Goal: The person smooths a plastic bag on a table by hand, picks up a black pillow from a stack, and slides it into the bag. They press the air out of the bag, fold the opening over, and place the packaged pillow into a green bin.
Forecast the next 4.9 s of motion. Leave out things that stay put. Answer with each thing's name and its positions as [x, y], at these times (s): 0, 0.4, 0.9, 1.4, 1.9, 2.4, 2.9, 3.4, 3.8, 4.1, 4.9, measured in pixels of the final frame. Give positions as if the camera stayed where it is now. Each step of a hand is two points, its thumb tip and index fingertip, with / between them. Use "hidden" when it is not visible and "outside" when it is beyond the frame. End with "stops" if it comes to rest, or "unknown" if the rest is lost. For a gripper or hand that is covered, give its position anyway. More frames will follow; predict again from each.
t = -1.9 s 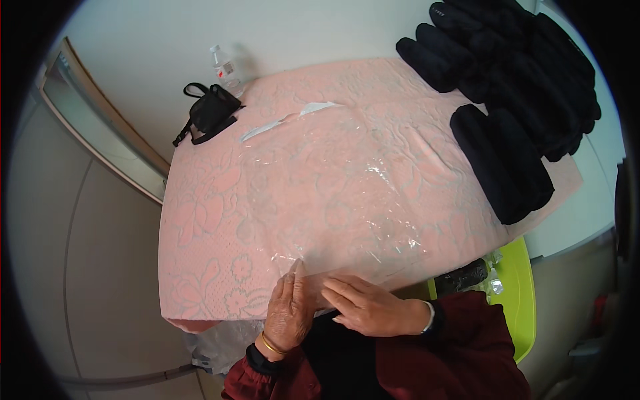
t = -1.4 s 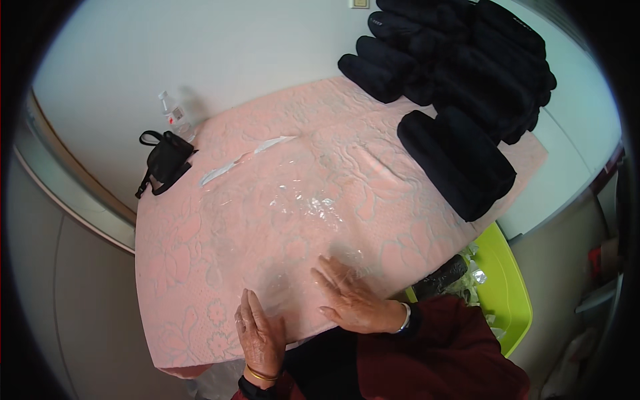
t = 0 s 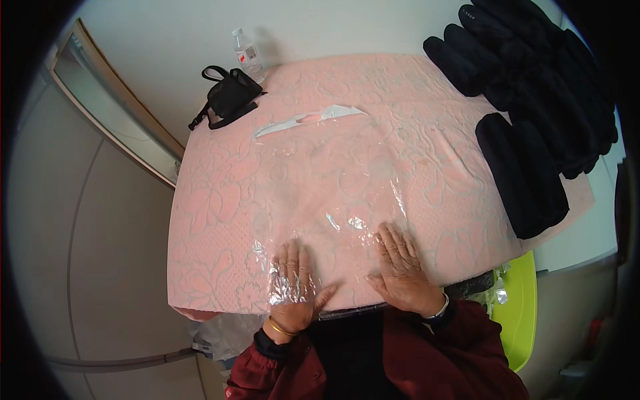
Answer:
clear plastic bag: [328, 200] [331, 203] [335, 200] [356, 209] [355, 212] [327, 244] [334, 210] [332, 212] [333, 214] [335, 212] [374, 200]
black pillow with white lettering: [511, 178] [511, 178] [511, 178] [509, 173] [480, 170] [383, 180] [234, 243] [249, 255] [254, 254] [255, 254] [271, 255]
left hand: [332, 287]/[309, 250] [319, 275]/[305, 246] [308, 284]/[299, 260] [324, 310]/[324, 290] [314, 318]/[314, 309] [338, 328]/[320, 289] [233, 324]/[221, 289] [247, 332]/[238, 297] [249, 334]/[242, 298] stops
right hand: [369, 280]/[377, 238] [369, 273]/[383, 229] [369, 302]/[362, 271] [521, 206]/[539, 192] [491, 215]/[523, 185] [446, 257]/[456, 204] [404, 238]/[411, 211] [397, 230]/[407, 229] [390, 243]/[402, 248] [389, 233]/[401, 231] [429, 223]/[427, 229]

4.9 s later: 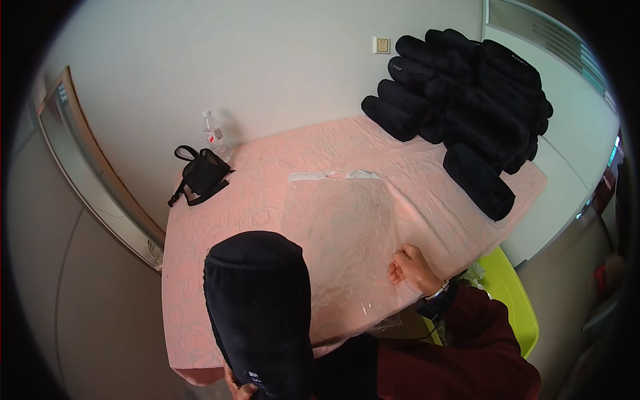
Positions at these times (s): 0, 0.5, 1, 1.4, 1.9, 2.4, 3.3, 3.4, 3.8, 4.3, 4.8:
clear plastic bag: [340, 248] [347, 237] [348, 242] [292, 224] stops
black pillow with white lettering: [260, 312] [277, 322] [282, 309] [327, 320] [298, 298] [297, 290] [307, 295] [307, 294] [304, 295] [289, 259] [295, 287]
left hand: [256, 383]/[242, 352] [252, 382]/[247, 351] [234, 375]/[232, 342] [250, 343]/[244, 315] [228, 321]/[225, 303] [312, 332]/[283, 280] [294, 349]/[254, 288] [290, 350]/[250, 290] [276, 350]/[246, 294] [246, 316]/[233, 286] [284, 337]/[271, 312]
right hand: [392, 254]/[391, 259] [394, 234]/[392, 242] [365, 285]/[358, 283] [380, 264]/[367, 242] [345, 282]/[335, 251] [326, 310]/[292, 261] [362, 295]/[325, 249] [359, 290]/[328, 247] [349, 273]/[335, 252] [354, 241]/[343, 224] [306, 289]/[290, 250]

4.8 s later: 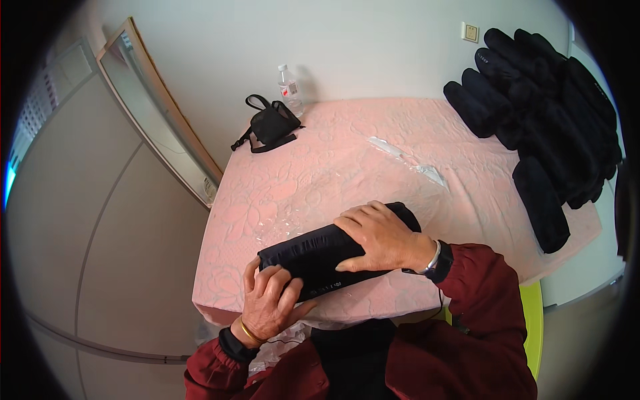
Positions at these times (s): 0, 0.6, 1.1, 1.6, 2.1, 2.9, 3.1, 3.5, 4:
black pillow with white lettering: [335, 255] [343, 258] [344, 258] [340, 248] [339, 259] [345, 255] [343, 258] [345, 262] [352, 269]
left hand: [308, 301]/[303, 274] [305, 301]/[296, 244] [295, 301]/[283, 253] [279, 289]/[259, 238] [296, 262]/[279, 225] [303, 296]/[298, 236] [298, 298]/[292, 239] [298, 304]/[289, 250] [301, 315]/[289, 267]
right hand: [345, 260]/[341, 218] [379, 282]/[357, 231] [400, 273]/[384, 219] [412, 237]/[411, 196] [367, 269]/[359, 225] [398, 275]/[373, 217] [402, 275]/[379, 216] [407, 274]/[393, 220] [412, 274]/[411, 229]

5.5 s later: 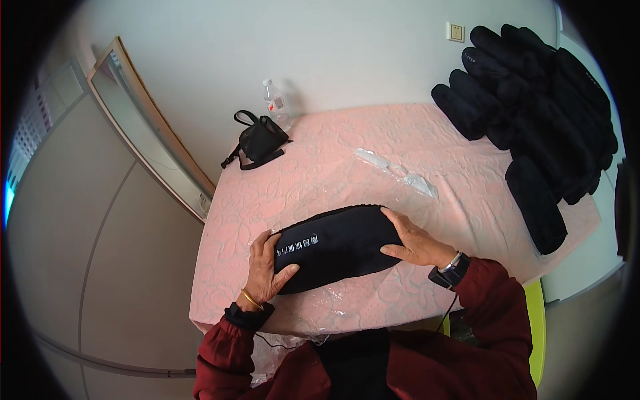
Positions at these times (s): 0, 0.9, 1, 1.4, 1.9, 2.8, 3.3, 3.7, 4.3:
clear plastic bag: [350, 192] [350, 192] [350, 192] [350, 192] [332, 249] [331, 235] [325, 241] [343, 245] [363, 256]
black pillow with white lettering: [336, 247] [337, 273] [339, 276] [331, 295] [230, 267] [279, 314] [274, 316] [284, 291] [359, 251]
left hand: [303, 269]/[279, 232] [267, 311]/[258, 269] [270, 319]/[276, 281] [268, 322]/[302, 299] [209, 327]/[219, 306] [229, 369]/[236, 344] [226, 363]/[233, 341] [232, 334]/[232, 315] [292, 310]/[305, 297]
right hand: [383, 251]/[388, 207] [412, 248]/[387, 236] [410, 244]/[387, 240] [369, 273]/[353, 273] [341, 296]/[347, 275] [356, 284]/[358, 281] [347, 279]/[345, 280] [330, 298]/[331, 298] [304, 332]/[307, 330]

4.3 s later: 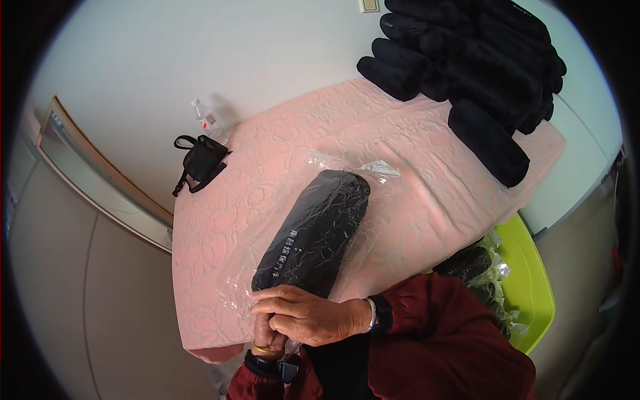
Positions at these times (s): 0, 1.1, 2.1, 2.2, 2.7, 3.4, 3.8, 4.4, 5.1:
clear plastic bag: [312, 240] [336, 244] [311, 260] [306, 253] [306, 215] [314, 231] [327, 238] [329, 220] [330, 220]
black pillow with white lettering: [313, 238] [334, 246] [315, 241] [310, 242] [329, 241] [326, 239] [327, 234] [334, 238] [327, 234]
left hand: [268, 313]/[276, 297] [281, 283]/[286, 263] [385, 257]/[366, 201] [369, 257]/[344, 201] [306, 300]/[284, 230] [289, 297]/[267, 250] [317, 285]/[289, 211] [298, 300]/[286, 226] [289, 293]/[268, 244]
right hand: [281, 330]/[282, 328] [332, 272]/[319, 226] [356, 227]/[344, 191] [355, 235]/[343, 196] [386, 264]/[350, 205] [386, 252]/[358, 190] [359, 264]/[324, 207] [392, 256]/[350, 202] [386, 243]/[356, 195]

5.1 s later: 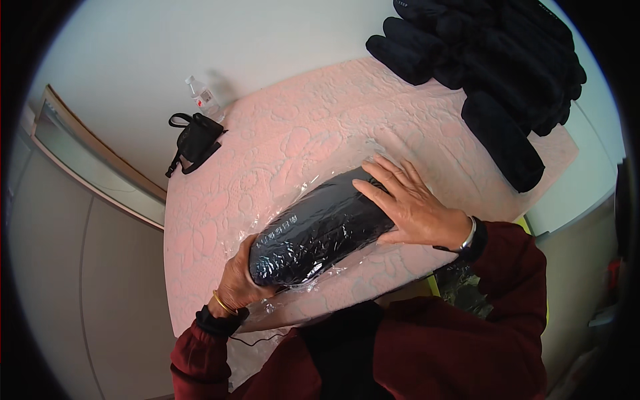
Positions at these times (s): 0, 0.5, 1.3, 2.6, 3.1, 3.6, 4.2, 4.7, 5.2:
clear plastic bag: [322, 225] [343, 225] [372, 193] [465, 293] [461, 296] [463, 291] [466, 295] hidden hidden
black pillow with white lettering: [322, 227] [341, 226] [367, 198] [465, 293] [461, 296] [463, 291] [466, 295] hidden hidden
left hand: [280, 286]/[259, 234] [305, 287]/[282, 264] [346, 289]/[315, 256] [310, 321]/[325, 264] [321, 320]/[326, 266] [338, 315]/[340, 269] [302, 328]/[301, 281] [204, 338]/[188, 339] [280, 333]/[282, 341]
right hand: [385, 242]/[356, 188] [366, 258]/[355, 246] [362, 282]/[352, 231] [458, 297]/[454, 296] [456, 292]/[471, 294] [444, 294]/[465, 285] [453, 294]/[467, 287] [486, 225]/[493, 213] [347, 304]/[306, 290]

